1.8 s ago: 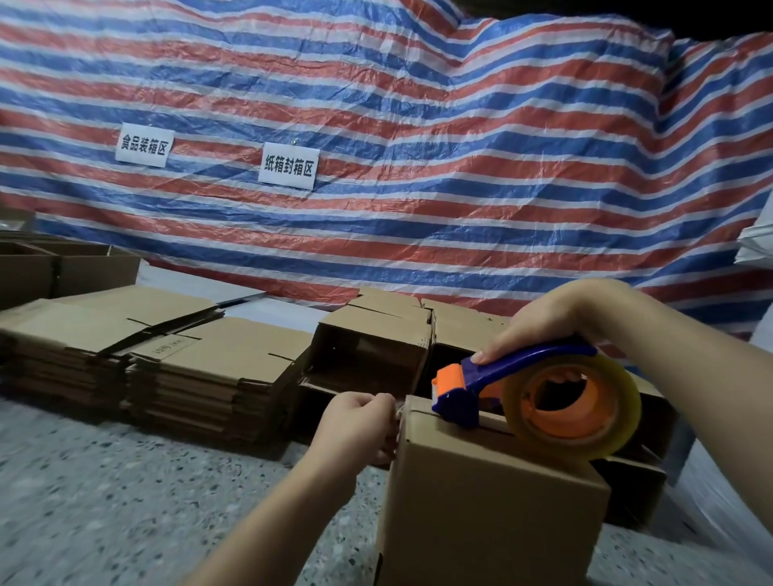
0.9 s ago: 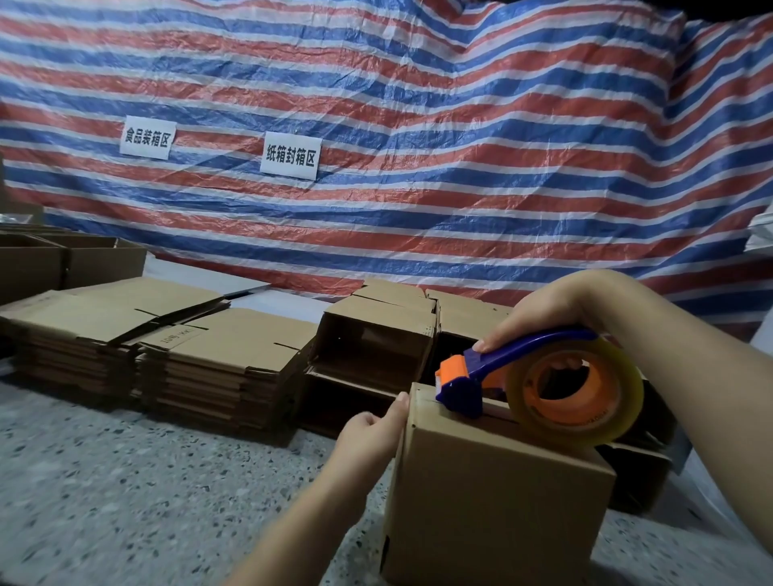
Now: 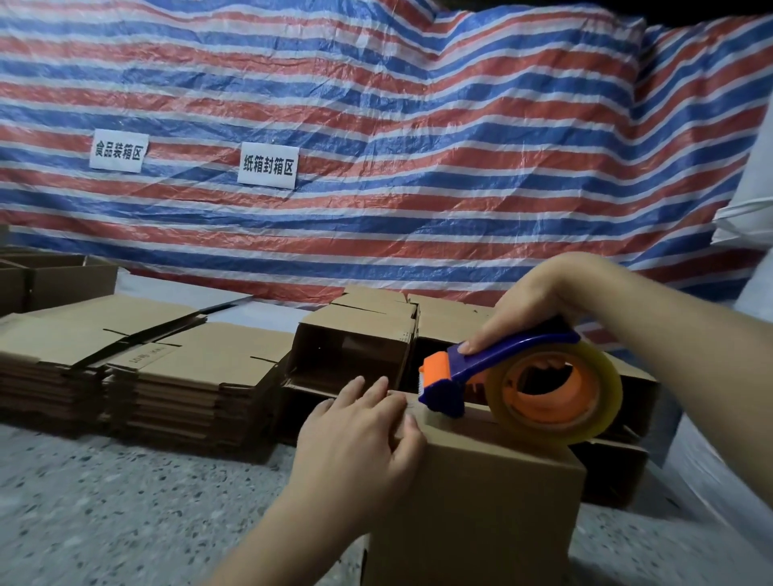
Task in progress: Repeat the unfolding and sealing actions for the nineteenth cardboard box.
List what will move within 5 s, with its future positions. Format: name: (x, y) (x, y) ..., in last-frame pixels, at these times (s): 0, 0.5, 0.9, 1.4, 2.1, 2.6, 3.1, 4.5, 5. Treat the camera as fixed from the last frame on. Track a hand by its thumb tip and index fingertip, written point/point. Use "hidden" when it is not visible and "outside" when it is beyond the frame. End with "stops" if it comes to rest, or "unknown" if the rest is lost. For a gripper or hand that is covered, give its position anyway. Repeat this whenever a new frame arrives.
blue and orange tape dispenser: (524, 382) (591, 411) (622, 416) (644, 440) (691, 449) (646, 446) (571, 513) (630, 534) (630, 534)
brown cardboard box: (473, 495) (472, 498) (470, 502) (466, 494) (458, 490) (458, 500) (456, 494) (451, 502) (443, 507)
left hand: (417, 407)/(416, 375) (481, 438)/(433, 381) (502, 463)/(455, 408) (595, 489)/(552, 429) (609, 481)/(563, 437) (598, 483)/(560, 445) (613, 483)/(573, 447) (399, 394)/(396, 433) (361, 420)/(368, 461)
right hand: (462, 356)/(500, 368) (533, 382)/(574, 393) (571, 385)/(605, 396) (602, 403)/(634, 416) (655, 416)/(686, 434) (620, 448)/(664, 424) (567, 515)/(608, 518) (536, 428)/(521, 463) (531, 440)/(517, 489)

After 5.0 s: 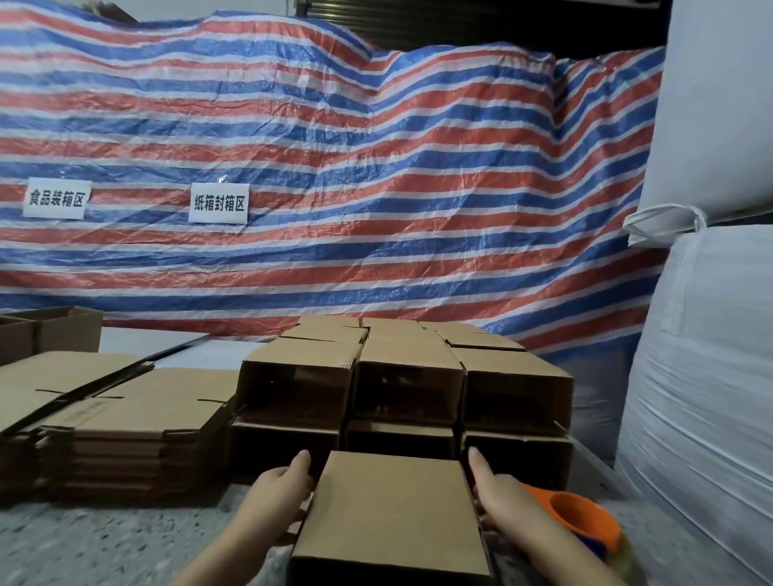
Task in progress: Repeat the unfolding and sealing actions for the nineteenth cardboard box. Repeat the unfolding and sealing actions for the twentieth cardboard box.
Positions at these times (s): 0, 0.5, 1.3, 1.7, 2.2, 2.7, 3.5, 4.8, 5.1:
brown cardboard box: (391, 522) (385, 402) (335, 276) (332, 304) stops
brown cardboard box: (145, 400) (145, 400) (145, 400) (145, 400) (145, 400) (145, 400) (147, 404) (367, 304) (391, 422)
left hand: (305, 449)/(315, 488) (285, 350)/(302, 347) (306, 253)/(308, 267) (308, 284)/(306, 295) (262, 253)/(260, 276) (216, 333)/(194, 364) (196, 436)/(198, 409) (268, 187)/(285, 191) (323, 308)/(319, 329)
right hand: (466, 446)/(460, 494) (468, 341)/(448, 343) (366, 267)/(359, 268) (360, 295)/(354, 299) (373, 255)/(372, 258) (376, 251)/(383, 264) (384, 292)/(389, 312) (493, 188)/(475, 221) (499, 315)/(493, 342)

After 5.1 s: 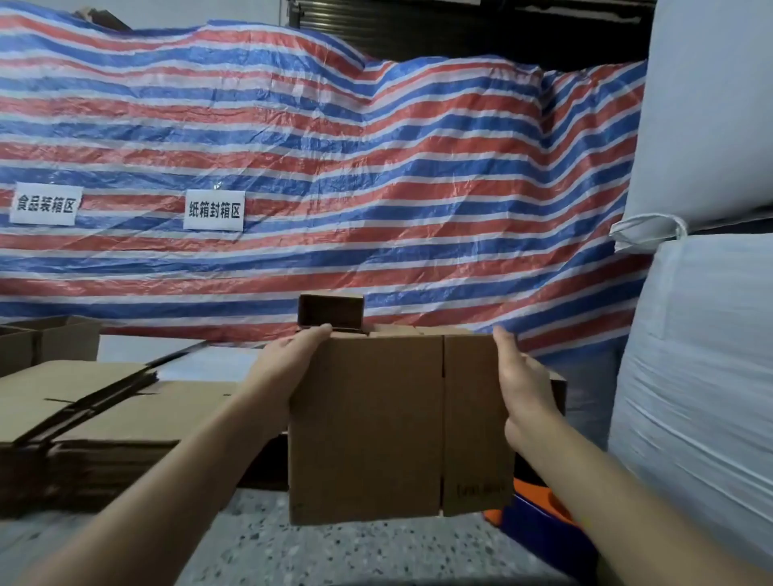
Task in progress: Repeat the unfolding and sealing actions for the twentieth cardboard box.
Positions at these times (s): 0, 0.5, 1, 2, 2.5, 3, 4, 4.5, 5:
brown cardboard box: (399, 425) (394, 488) (393, 486) (410, 500) (413, 500) (417, 501) (413, 506) (415, 509) (415, 514)
left hand: (335, 319)/(330, 338) (337, 387)/(342, 410) (343, 389)/(357, 398) (338, 396)/(375, 420) unknown
right hand: (498, 324)/(492, 349) (479, 389)/(478, 407) (485, 387)/(497, 400) (477, 414)/(450, 422) unknown

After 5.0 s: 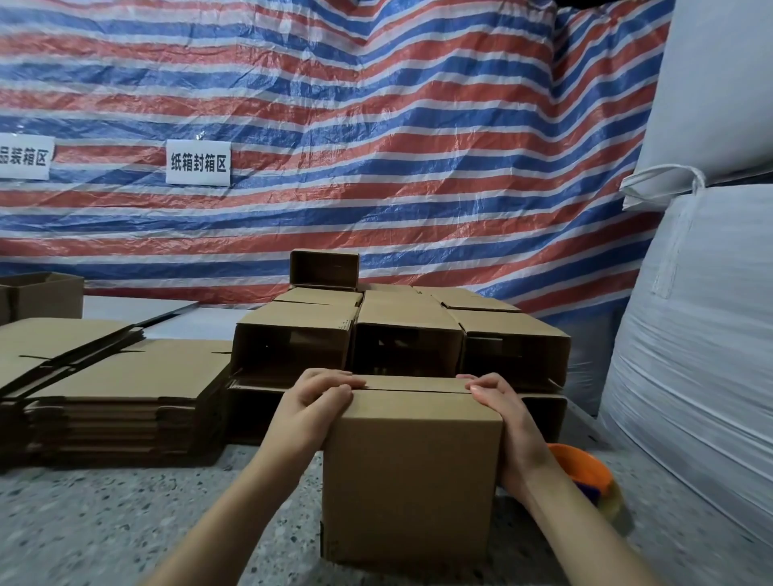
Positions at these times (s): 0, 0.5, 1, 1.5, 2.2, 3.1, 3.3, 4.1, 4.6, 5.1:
blue and orange tape dispenser: (580, 477) (580, 477) (556, 485) (540, 469) (477, 323) (447, 328) (475, 339) (449, 348) stops
brown cardboard box: (411, 469) (411, 470) (409, 469) (409, 469) (412, 467) (416, 449) stops
left hand: (349, 385)/(368, 382) (433, 360)/(428, 341) (421, 374)/(426, 364) (419, 375)/(428, 363) (431, 378)/(424, 374) (373, 333)/(385, 338) (340, 332)/(353, 337) (319, 366)/(322, 398) (328, 376)/(329, 411) (325, 375)/(336, 418)
right hand: (472, 388)/(461, 392) (470, 384)/(460, 391) (505, 422)/(519, 419) (511, 476)/(533, 466) (471, 268)/(465, 306) (423, 285)/(429, 314) (433, 298)/(454, 318) (396, 327)/(431, 337) (394, 327)/(425, 337) (396, 326)/(424, 335)

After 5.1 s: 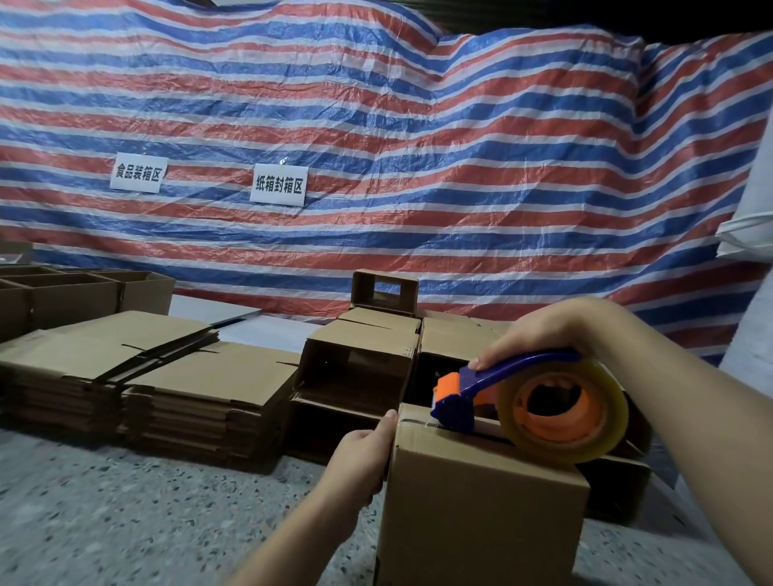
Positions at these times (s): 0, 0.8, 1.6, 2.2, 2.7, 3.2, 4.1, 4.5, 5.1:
blue and orange tape dispenser: (534, 401) (535, 405) (562, 401) (605, 429) (635, 425) (634, 440) (689, 461) (749, 475) (640, 550)
left hand: (390, 403)/(397, 450) (422, 426)/(406, 399) (461, 445)/(434, 400) (529, 474)/(476, 408) (524, 487)/(475, 421) (569, 503)/(505, 416) (607, 517)/(550, 424) (599, 512)/(552, 422) (601, 517)/(569, 435)
right hand: (469, 363)/(495, 376) (470, 365)/(494, 376) (492, 370)/(530, 378) (528, 392)/(573, 405) (558, 390)/(595, 402) (557, 397)/(584, 411) (606, 419)/(647, 439) (648, 447)/(702, 456) (581, 545)/(621, 547)

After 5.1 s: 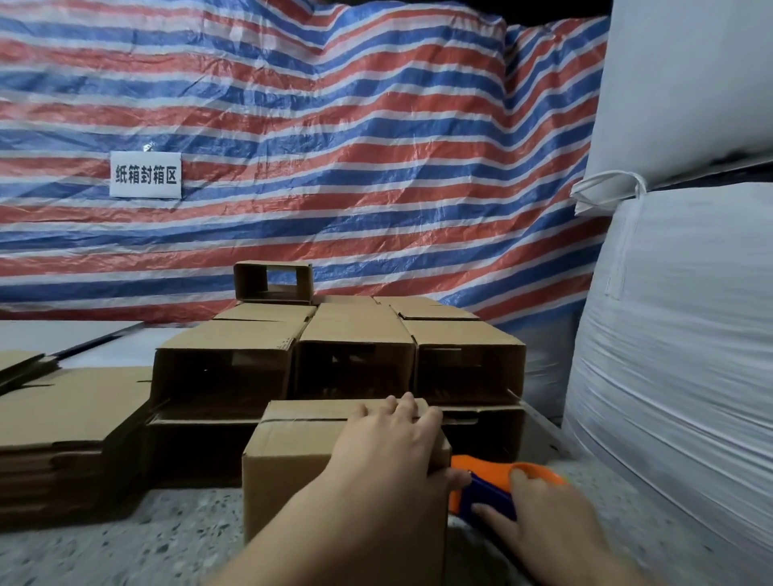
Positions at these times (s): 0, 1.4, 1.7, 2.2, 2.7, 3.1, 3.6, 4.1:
blue and orange tape dispenser: (507, 489) (523, 510) (523, 510) (523, 510) (523, 510) (523, 510) hidden hidden
brown cardboard box: (345, 495) (346, 500) (316, 494) (334, 498) (326, 517) (320, 518) (249, 240) (264, 281)
left hand: (465, 472)/(439, 399) (419, 375)/(405, 329) (256, 358)/(264, 336) (220, 445)/(239, 406) (260, 443)/(259, 485) (213, 484)/(237, 472) (205, 196)/(203, 201) (228, 256)/(230, 262)
right hand: (464, 498)/(498, 488) (429, 473)/(411, 487) (455, 448)/(430, 420) (415, 461)/(420, 407) (387, 427)/(407, 448) (400, 507)/(403, 492) (307, 204)/(289, 225) (302, 261)/(293, 272)

